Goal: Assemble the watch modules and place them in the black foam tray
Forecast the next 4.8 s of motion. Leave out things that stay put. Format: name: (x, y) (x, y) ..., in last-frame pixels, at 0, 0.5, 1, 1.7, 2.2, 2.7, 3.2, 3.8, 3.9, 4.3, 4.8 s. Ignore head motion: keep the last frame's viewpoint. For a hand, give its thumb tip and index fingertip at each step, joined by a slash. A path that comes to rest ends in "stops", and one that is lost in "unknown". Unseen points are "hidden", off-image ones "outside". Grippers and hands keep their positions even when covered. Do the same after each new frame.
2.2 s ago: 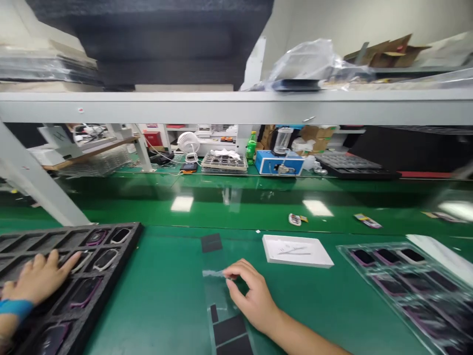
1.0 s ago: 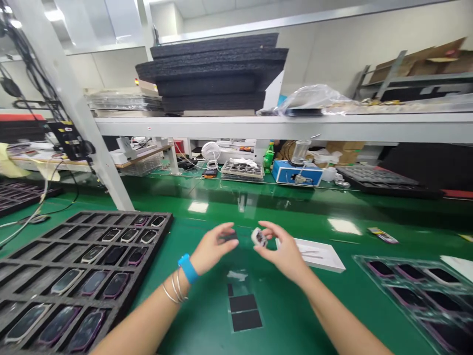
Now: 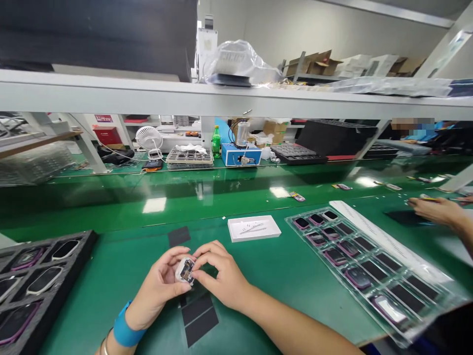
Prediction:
white watch module: (186, 270) (186, 270) (187, 267) (186, 267) (191, 268) (180, 262) (187, 271) (189, 281) (183, 272) (171, 265) (171, 265)
clear sheet with black foam pads: (197, 311) (197, 311) (197, 311) (197, 311) (197, 311) (197, 311) (197, 311) (197, 311) (197, 311) (197, 311) (191, 318)
left hand: (190, 283)/(187, 250) (190, 282)/(187, 251) (192, 278)/(188, 249) (189, 273)/(187, 247) (194, 276)/(189, 250) (182, 264)/(178, 244) (190, 273)/(193, 253) (199, 266)/(200, 262) (192, 260)/(192, 255) (180, 254)/(180, 250) (182, 253)/(182, 251)
right hand: (194, 273)/(192, 272) (193, 274)/(190, 272) (193, 274)/(193, 272) (216, 245)/(212, 246) (200, 261)/(197, 268) (191, 277)/(195, 258) (199, 264)/(194, 261) (197, 260)/(191, 252) (196, 258)/(191, 252) (181, 296)/(181, 297) (180, 298)/(180, 299)

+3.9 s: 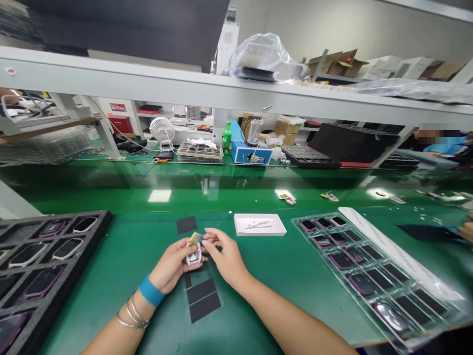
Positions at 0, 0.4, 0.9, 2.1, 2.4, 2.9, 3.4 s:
white watch module: (194, 254) (184, 246) (184, 247) (192, 258) (196, 260) (196, 259) (195, 249)
left hand: (199, 247)/(200, 243) (188, 240)/(188, 237) (191, 239)/(190, 237) (201, 248)/(201, 245) (204, 251)/(205, 249) (205, 255)/(204, 249) (196, 246)/(200, 235)
right hand: (204, 245)/(199, 239) (187, 278)/(187, 279) (187, 279)/(187, 280) (197, 258)/(197, 256) (200, 248)/(201, 241) (200, 247)/(196, 246) (200, 252)/(192, 247)

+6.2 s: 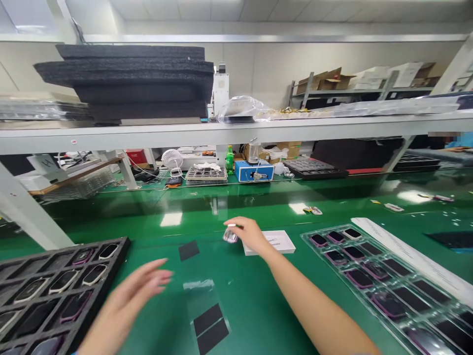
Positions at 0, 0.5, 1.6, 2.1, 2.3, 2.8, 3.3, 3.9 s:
purple watch module: (231, 235) (217, 260) (210, 260) (198, 250) (199, 254) (203, 255) stops
left hand: (175, 269)/(180, 257) (215, 263)/(222, 261) (210, 257)/(218, 255) (199, 252)/(206, 239) (201, 253)/(207, 240) (207, 264)/(208, 245) (210, 271)/(208, 248) (211, 269)/(209, 248)
right hand: (231, 227)/(225, 225) (221, 258)/(211, 254) (217, 260)/(213, 256) (221, 256)/(216, 252) (222, 253)/(219, 249) (214, 263)/(212, 263) (213, 265)/(211, 266) (213, 266)/(213, 268)

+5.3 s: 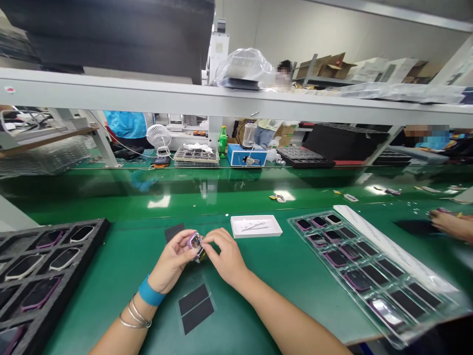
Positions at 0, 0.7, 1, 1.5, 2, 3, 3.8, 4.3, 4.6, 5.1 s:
purple watch module: (196, 244) (199, 250) (203, 256) (201, 260) (187, 275) (188, 280) (194, 258) (193, 258) (197, 259) (197, 258)
left hand: (198, 248)/(195, 232) (197, 248)/(199, 235) (205, 256)/(207, 243) (208, 254)/(208, 248) (195, 269)/(200, 265) (195, 277)/(202, 272) (201, 250)/(198, 249) (201, 250)/(199, 249) (204, 252)/(203, 249) (201, 252)/(203, 245)
right hand: (204, 245)/(202, 244) (205, 247)/(202, 242) (205, 244)/(199, 243) (202, 246)/(196, 242) (206, 286)/(200, 284) (210, 294)/(209, 294) (198, 257)/(204, 249) (198, 260)/(198, 253) (203, 246)/(202, 243) (200, 249)/(195, 250)

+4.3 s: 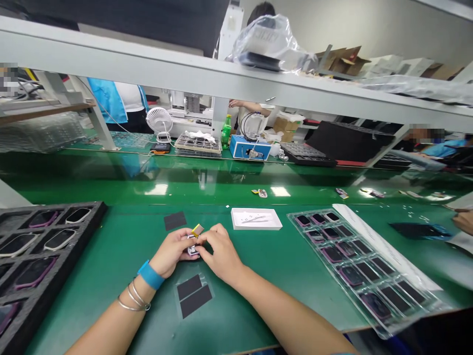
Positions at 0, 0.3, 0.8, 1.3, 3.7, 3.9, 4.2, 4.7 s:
white watch module: (260, 193) (260, 193) (260, 193) (260, 193) (234, 189) (216, 218) (204, 250) (196, 242)
left hand: (202, 239)/(199, 238) (205, 242)/(204, 238) (201, 241)/(204, 234) (203, 239)/(206, 228) unknown
right hand: (198, 248)/(198, 241) (204, 235)/(203, 232) (201, 238)/(195, 239) (200, 248)/(203, 230) (230, 196)/(226, 188) (212, 223)/(204, 210) (201, 258)/(193, 241) (203, 246)/(201, 243)

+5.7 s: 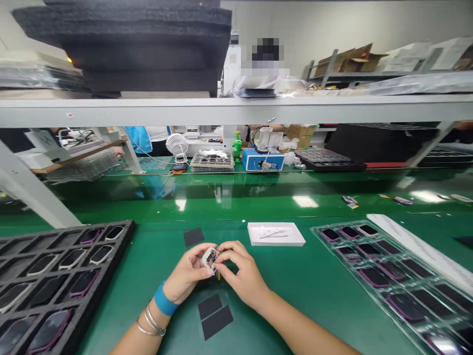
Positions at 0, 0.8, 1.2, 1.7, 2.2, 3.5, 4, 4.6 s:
white watch module: (210, 259) (209, 255) (207, 252) (211, 257) (214, 257) (218, 271) (213, 271) (201, 285)
left hand: (215, 271)/(215, 246) (213, 260)/(213, 241) (209, 257)/(208, 237) (214, 264)/(212, 242) (218, 263)/(214, 245) (219, 273)/(222, 257) (219, 264)/(219, 259) (208, 283)/(211, 276)
right hand: (218, 264)/(216, 266) (231, 248)/(231, 251) (247, 236)/(243, 238) (224, 255)/(221, 256) (222, 258)/(219, 263) (220, 257)/(215, 257) (221, 254)/(217, 248) (218, 297)/(215, 297)

